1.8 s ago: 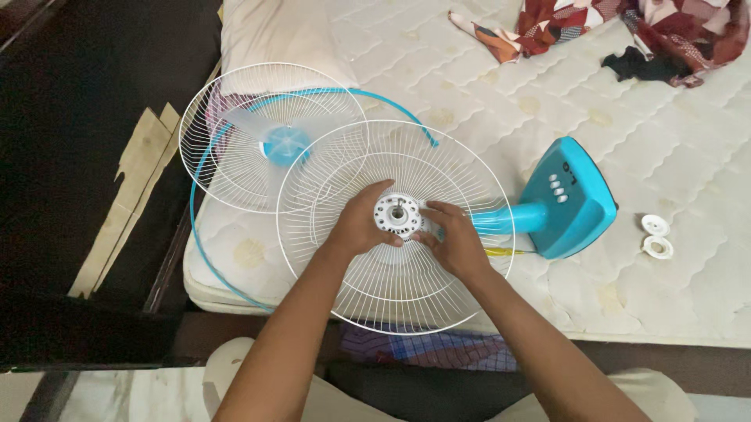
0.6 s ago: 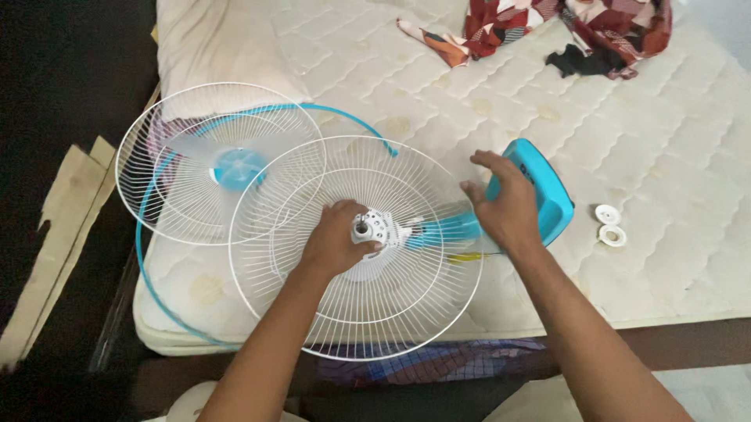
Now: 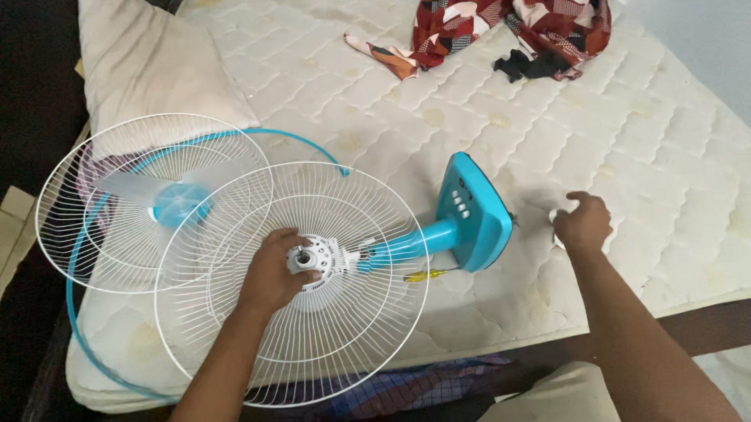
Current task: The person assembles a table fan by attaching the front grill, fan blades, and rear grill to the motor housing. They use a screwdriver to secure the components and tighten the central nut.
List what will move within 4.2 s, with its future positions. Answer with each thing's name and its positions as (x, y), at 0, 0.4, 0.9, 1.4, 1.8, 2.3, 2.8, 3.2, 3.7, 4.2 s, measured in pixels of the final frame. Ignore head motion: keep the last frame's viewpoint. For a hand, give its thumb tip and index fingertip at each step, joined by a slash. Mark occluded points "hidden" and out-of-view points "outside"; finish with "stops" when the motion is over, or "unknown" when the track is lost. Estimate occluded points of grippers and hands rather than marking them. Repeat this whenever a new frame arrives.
white wire rear fan grille: (293, 279) (292, 276) (297, 277) (303, 278) (301, 277) (309, 275) (313, 275) stops
turquoise table fan body: (446, 233) (445, 232) (448, 233) (449, 231) (447, 234) (475, 232) (448, 236) stops
white plastic ring nut: (559, 241) (559, 241) (559, 241) (558, 239) (558, 238) (391, 216) (283, 281) (296, 273) stops
white blade cap knob: (555, 217) (545, 215) (526, 200) hidden hidden hidden hidden hidden hidden hidden
left hand: (318, 281)/(307, 246) (318, 280)/(308, 246) (322, 280)/(311, 246) (326, 281)/(313, 245) (324, 281)/(311, 247) (323, 278)/(313, 244) (322, 279)/(302, 228) (316, 277)/(306, 237) (307, 276)/(302, 242) (314, 268)/(302, 259)
right hand: (561, 212)/(571, 197) (542, 226)/(543, 205) (537, 197)/(524, 197) (544, 211)/(554, 211) (545, 240)/(560, 232) (394, 221)/(406, 182) (323, 286)/(289, 242) (321, 278)/(322, 232) (325, 271)/(330, 240) (328, 266)/(327, 241)

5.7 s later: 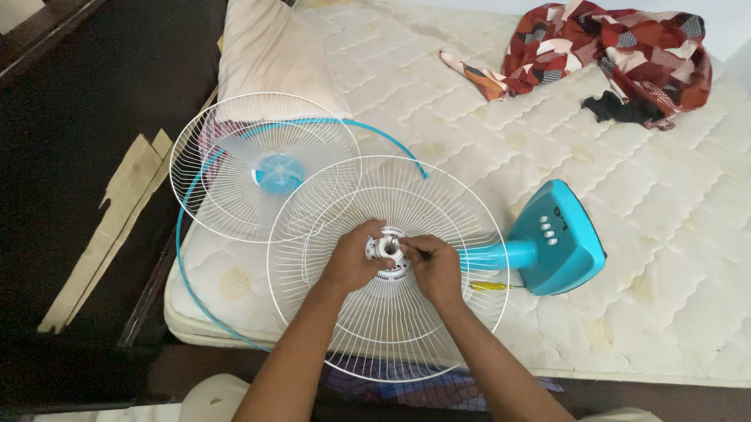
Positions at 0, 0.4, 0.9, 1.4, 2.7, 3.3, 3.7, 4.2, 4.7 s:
left hand: (394, 265)/(384, 235) (392, 265)/(385, 234) (400, 276)/(386, 223) (400, 278)/(388, 230) (389, 259)/(385, 224) (387, 236)/(383, 225) (399, 269)/(388, 229) (376, 250)/(384, 224) (385, 257)/(385, 228)
right hand: (403, 248)/(402, 240) (407, 250)/(403, 240) (416, 235)/(412, 247) (420, 234)/(411, 249) (419, 239)/(407, 241) (411, 254)/(401, 259) (417, 255)/(413, 240) (405, 264)/(397, 259) (413, 260)/(402, 253)

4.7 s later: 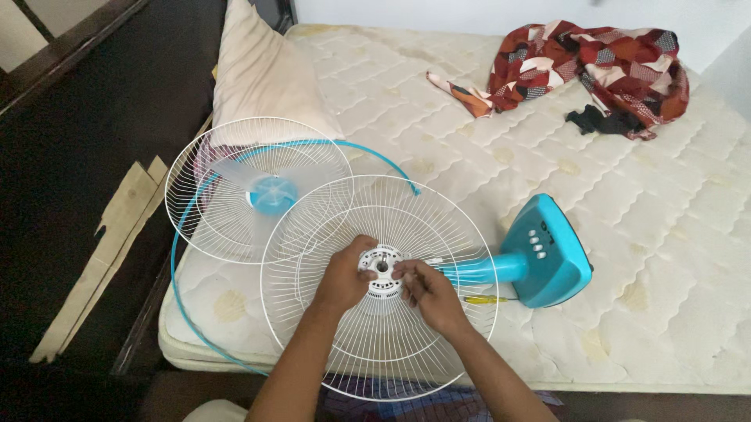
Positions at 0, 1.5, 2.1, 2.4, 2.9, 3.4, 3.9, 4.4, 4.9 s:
left hand: (377, 274)/(377, 245) (385, 281)/(379, 249) (394, 283)/(379, 248) (387, 285)/(379, 242) (371, 279)/(384, 237) (377, 279)/(375, 250) (371, 271)/(376, 247) (392, 289)/(380, 247) (390, 286)/(382, 246)
right hand: (405, 277)/(395, 270) (409, 287)/(403, 260) (400, 275)/(394, 251) (406, 278)/(396, 259) (408, 277)/(401, 268) (403, 279)/(402, 253) (401, 282)/(393, 249) (401, 281)/(393, 253) (402, 278)/(396, 257)

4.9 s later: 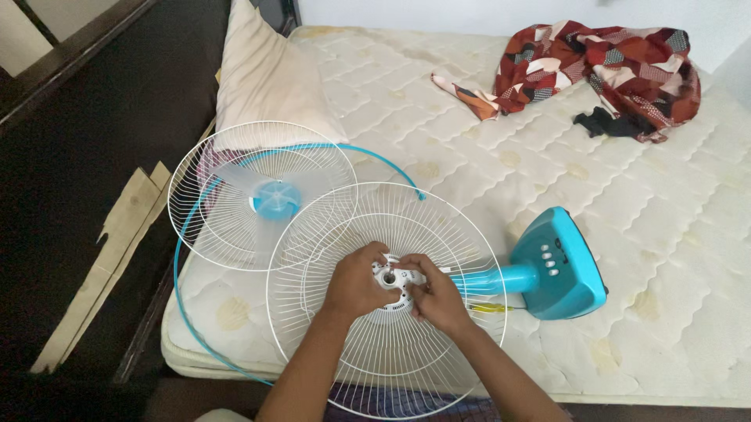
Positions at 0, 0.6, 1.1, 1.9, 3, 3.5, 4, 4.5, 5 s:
translucent three-blade fan propeller: (276, 197) (276, 197) (276, 197) (274, 196) (337, 135) (383, 222) (386, 249) (395, 240) (391, 245)
left hand: (396, 296)/(388, 254) (382, 298)/(383, 255) (386, 302)/(386, 262) (278, 212)/(263, 215) (276, 187)/(271, 169) (320, 267)/(322, 235) (340, 277)/(356, 266) (394, 271)/(385, 265) (386, 265)/(380, 253)
right hand: (409, 288)/(402, 265) (414, 291)/(408, 278) (413, 291)/(409, 270) (378, 282)/(386, 256) (395, 288)/(395, 266) (419, 268)/(412, 255) (446, 250)/(421, 265) (442, 261)/(431, 262) (441, 257)/(432, 256)

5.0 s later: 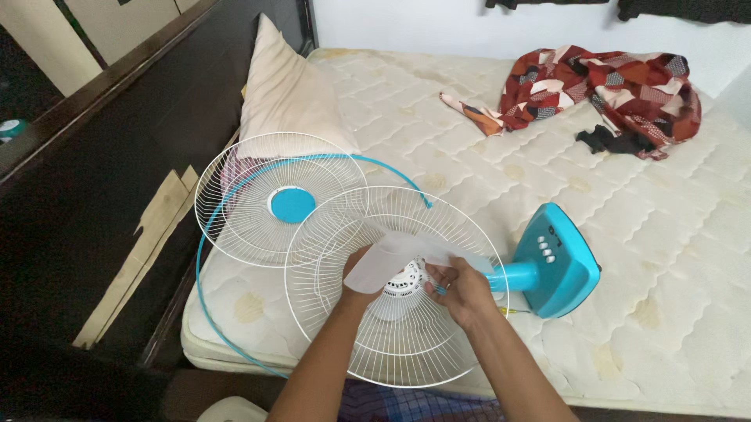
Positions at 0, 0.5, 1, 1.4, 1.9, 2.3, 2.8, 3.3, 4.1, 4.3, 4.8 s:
white blade cap knob: hidden hidden hidden hidden hidden hidden hidden hidden (587, 239) (618, 186) (416, 255)
translucent three-blade fan propeller: (405, 246) (405, 257) (402, 266) (404, 262) (407, 265) (410, 265) (412, 266) (404, 270) (403, 269) (403, 267) (411, 273)
left hand: (400, 265)/(395, 254) (391, 270)/(392, 265) (363, 252)/(363, 241) (412, 271)/(406, 261) (403, 268)/(401, 254) (418, 266)/(420, 264) (432, 267)/(430, 260) (465, 265)/(461, 255) (489, 254)/(484, 233) (469, 232)/(466, 216) (416, 301)/(405, 260)
right hand: (452, 258)/(443, 258) (450, 255)/(443, 259) (448, 259)/(441, 266) (453, 263)/(513, 244) (445, 256)/(450, 250) (458, 254)/(459, 258) (504, 256)/(501, 262) (621, 234)/(618, 232) (595, 243)/(599, 244) (624, 192)/(634, 190) (432, 266)/(425, 256)

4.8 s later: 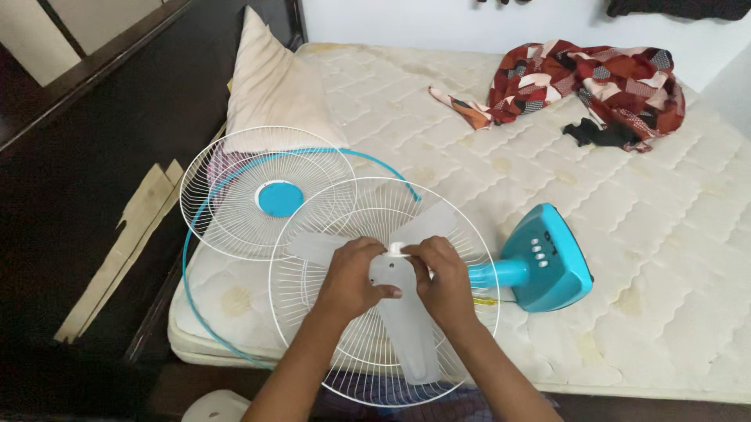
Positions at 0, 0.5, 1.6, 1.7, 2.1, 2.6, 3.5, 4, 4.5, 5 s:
white blade cap knob: (397, 250) (390, 258) (391, 244) (389, 245) (396, 230) (395, 233) (393, 245) (394, 246) (387, 248) (385, 243)
translucent three-blade fan propeller: (391, 267) (387, 266) (390, 254) (389, 253) (392, 246) (391, 247) (391, 253) (392, 253) (388, 255) (386, 252)
left hand: (397, 296)/(386, 254) (392, 291)/(386, 250) (396, 274)/(382, 241) (396, 275)/(382, 238) (395, 276)/(382, 228) (395, 275)/(382, 228) (393, 275)/(387, 237) (394, 278)/(387, 237) (397, 277)/(382, 228) (394, 278)/(382, 228)
right hand: (412, 260)/(406, 250) (403, 277)/(399, 264) (392, 266)/(400, 233) (392, 262)/(395, 232) (403, 240)/(399, 225) (400, 243)/(399, 226) (398, 259)/(418, 231) (397, 261)/(413, 232) (399, 260)/(393, 241) (386, 250)/(393, 243)

